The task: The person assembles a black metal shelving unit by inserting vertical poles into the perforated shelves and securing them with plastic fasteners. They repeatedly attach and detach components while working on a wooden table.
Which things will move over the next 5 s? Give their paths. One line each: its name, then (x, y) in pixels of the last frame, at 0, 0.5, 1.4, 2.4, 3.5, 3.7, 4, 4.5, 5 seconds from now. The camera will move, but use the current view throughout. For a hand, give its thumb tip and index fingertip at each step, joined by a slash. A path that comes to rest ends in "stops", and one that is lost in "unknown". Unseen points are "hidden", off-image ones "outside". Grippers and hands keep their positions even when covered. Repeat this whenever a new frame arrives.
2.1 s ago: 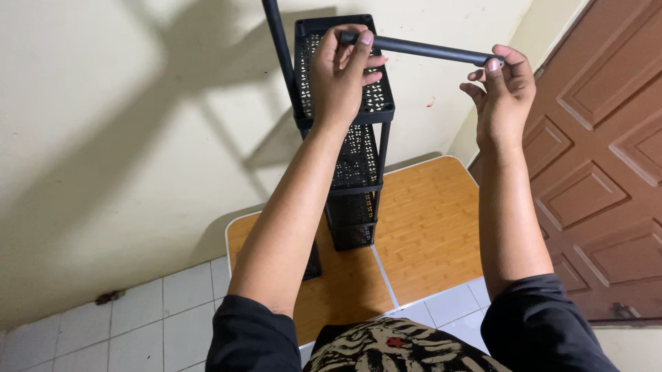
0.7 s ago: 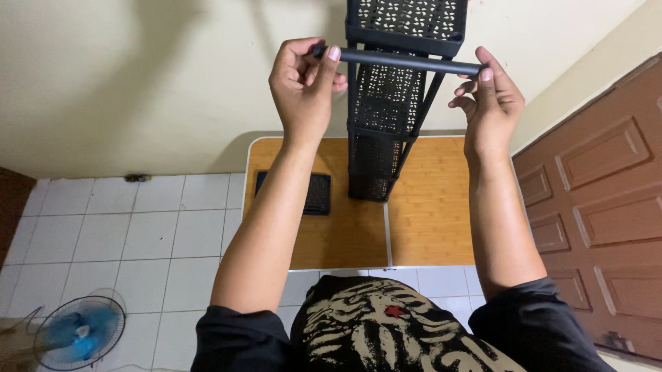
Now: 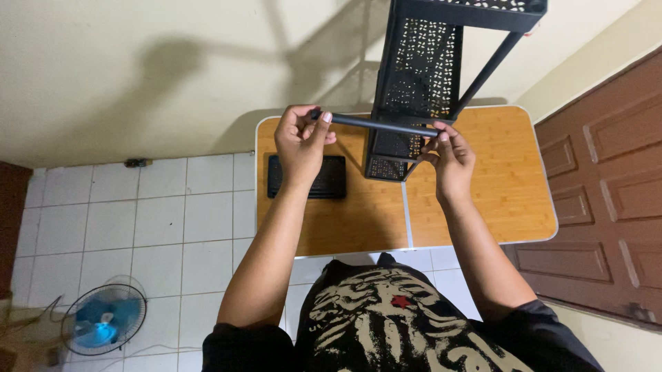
black pole: (376, 124) (336, 153) (305, 173) (286, 161) (298, 189) (299, 190) (300, 191) (303, 196) (303, 196)
left hand: (329, 113)/(320, 110) (296, 129)/(293, 125) (268, 167)/(266, 161) (253, 157)/(254, 153) (273, 186)/(269, 180) (274, 187)/(271, 181) (275, 190)/(272, 180) (261, 171)/(259, 157) (259, 155)/(257, 139)
right hand: (442, 130)/(435, 120) (389, 153)/(382, 146) (352, 165)/(346, 160) (329, 160)/(327, 154) (330, 194)/(332, 189) (330, 194)/(331, 189) (328, 195)/(331, 186) (331, 178)/(334, 169) (347, 173)/(350, 167)

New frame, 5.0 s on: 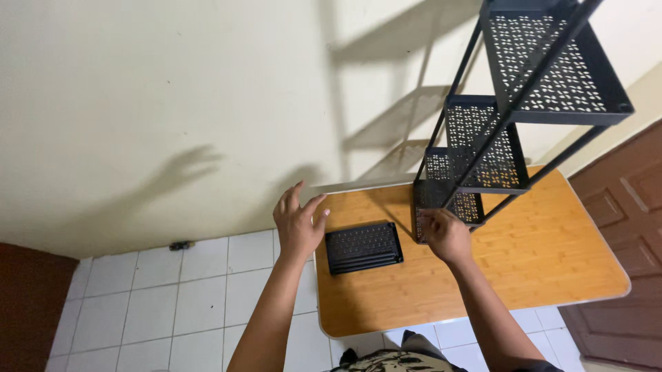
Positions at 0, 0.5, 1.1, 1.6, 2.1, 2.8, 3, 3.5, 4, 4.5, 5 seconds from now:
black pole: (572, 27) (572, 27) (572, 27) (568, 67) (600, 60) (585, 74) (597, 72) (607, 61) (603, 54) (580, 52) (577, 58)
left hand: (326, 212)/(324, 195) (377, 187)/(376, 171) (457, 115)/(432, 68) (498, 84)/(496, 75) (500, 71)/(510, 81) (551, 77)/(490, 103) (545, 85)/(493, 106) (553, 71)/(502, 96) (559, 62)/(509, 74) (542, 51)/(500, 75) (526, 72)/(488, 79)
right hand: (422, 218)/(422, 211) (502, 180)/(505, 176) (487, 167)/(502, 141) (467, 131)/(477, 115) (456, 152)/(470, 121) (468, 158)/(468, 137) (469, 159)/(469, 138) (468, 152)/(478, 127) (471, 144)/(480, 129) (461, 149)/(478, 131) (463, 137)/(480, 135)

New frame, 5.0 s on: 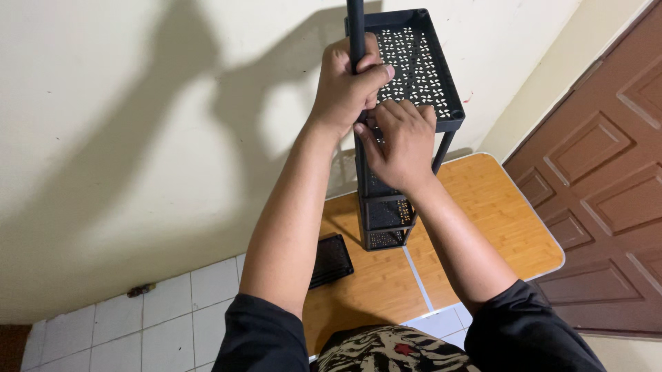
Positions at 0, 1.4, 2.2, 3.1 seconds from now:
left hand: (391, 69)/(361, 75) (372, 53)/(370, 31) (386, 58)/(348, 67) (397, 56)/(374, 59)
right hand: (359, 127)/(373, 124) (363, 126)/(361, 117) (358, 132)/(355, 120) (376, 133)/(376, 128)

